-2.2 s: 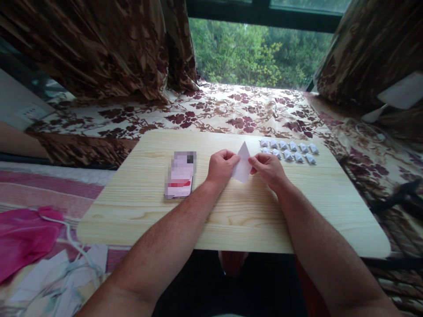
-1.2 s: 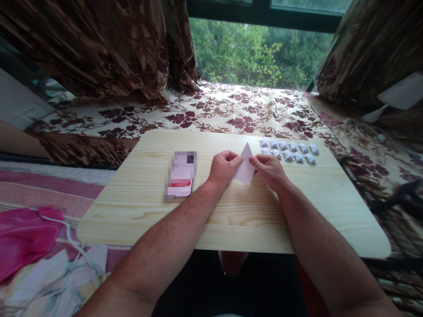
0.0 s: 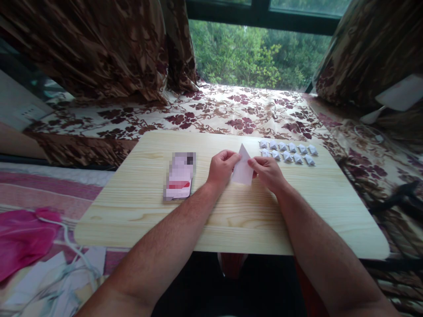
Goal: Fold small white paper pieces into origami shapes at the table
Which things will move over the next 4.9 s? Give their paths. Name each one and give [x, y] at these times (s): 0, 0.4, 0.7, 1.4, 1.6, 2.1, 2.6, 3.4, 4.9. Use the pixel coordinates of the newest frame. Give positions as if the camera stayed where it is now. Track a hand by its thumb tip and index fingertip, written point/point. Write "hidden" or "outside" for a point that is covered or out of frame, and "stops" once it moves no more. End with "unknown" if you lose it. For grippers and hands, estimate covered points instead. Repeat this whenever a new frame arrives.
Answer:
folded white paper: [243, 168] [239, 177] [238, 178] [238, 178] [238, 179] [239, 178] [239, 178] [241, 176] [244, 166]
right hand: [247, 159]/[250, 172] [241, 167]/[249, 178] [241, 168]/[250, 179] [240, 169]/[250, 179] [240, 169]/[250, 179] [240, 169]/[249, 180] [241, 169]/[249, 181] [242, 165]/[248, 178] [247, 158]/[248, 169]

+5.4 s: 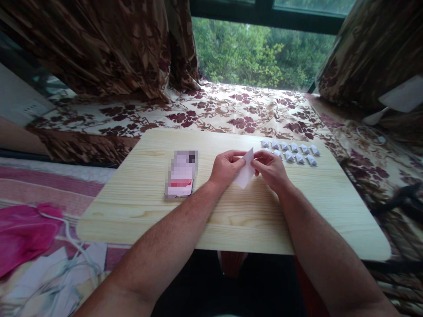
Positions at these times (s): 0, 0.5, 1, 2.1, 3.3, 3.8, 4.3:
left hand: [248, 160]/[248, 154] [247, 162]/[249, 154] [247, 162]/[246, 155] [244, 161]/[246, 159] [244, 155]/[240, 154] stops

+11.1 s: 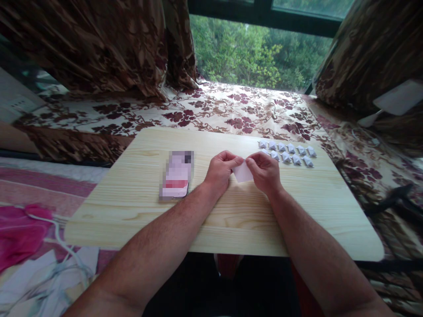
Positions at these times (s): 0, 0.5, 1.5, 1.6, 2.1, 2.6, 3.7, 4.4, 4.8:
left hand: [246, 159]/[236, 162] [245, 158]/[235, 161] [243, 157]/[238, 166] [243, 157]/[238, 166] [243, 157]/[237, 166] [243, 161]/[238, 168] [242, 161]/[239, 171] [243, 161]/[241, 166] [242, 159]/[238, 164]

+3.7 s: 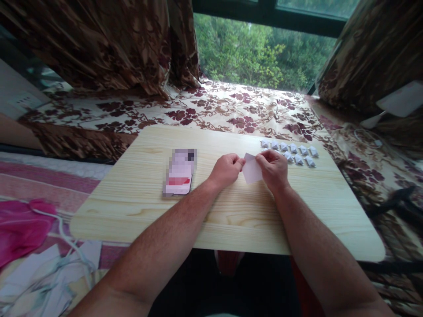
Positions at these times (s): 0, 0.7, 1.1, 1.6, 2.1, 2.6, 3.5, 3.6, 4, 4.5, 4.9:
folded white paper: [252, 169] [251, 169] [249, 171] [247, 172] [248, 173] [246, 174] [248, 172] [248, 170] [247, 167] [248, 161] [245, 160]
left hand: [245, 160]/[242, 169] [246, 159]/[244, 164] [245, 157]/[241, 162] [244, 158]/[242, 161] [242, 158]/[243, 160] [243, 159]/[244, 161] [245, 161]/[245, 162] [245, 161]/[246, 162] [242, 159]/[244, 158] [242, 158]/[238, 149] [239, 154]/[237, 151]
right hand: [258, 156]/[257, 159] [256, 156]/[256, 160] [253, 158]/[254, 162] [251, 159]/[252, 164] [250, 160]/[252, 164] [247, 161]/[249, 164] [250, 159]/[252, 163] [251, 158]/[253, 162] [248, 159]/[251, 159] [252, 159]/[255, 160] [249, 160]/[248, 159]

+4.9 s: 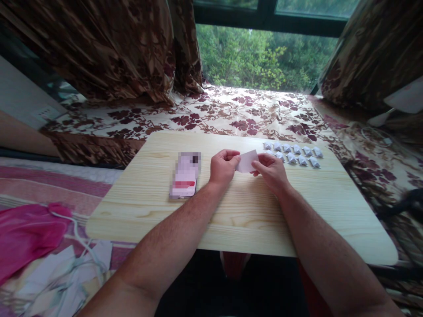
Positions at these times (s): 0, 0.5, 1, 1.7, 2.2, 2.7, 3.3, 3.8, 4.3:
left hand: [242, 156]/[239, 154] [248, 161]/[245, 159] [245, 163]/[247, 155] [249, 160]/[246, 160] [249, 156]/[243, 157] [253, 160]/[246, 157] stops

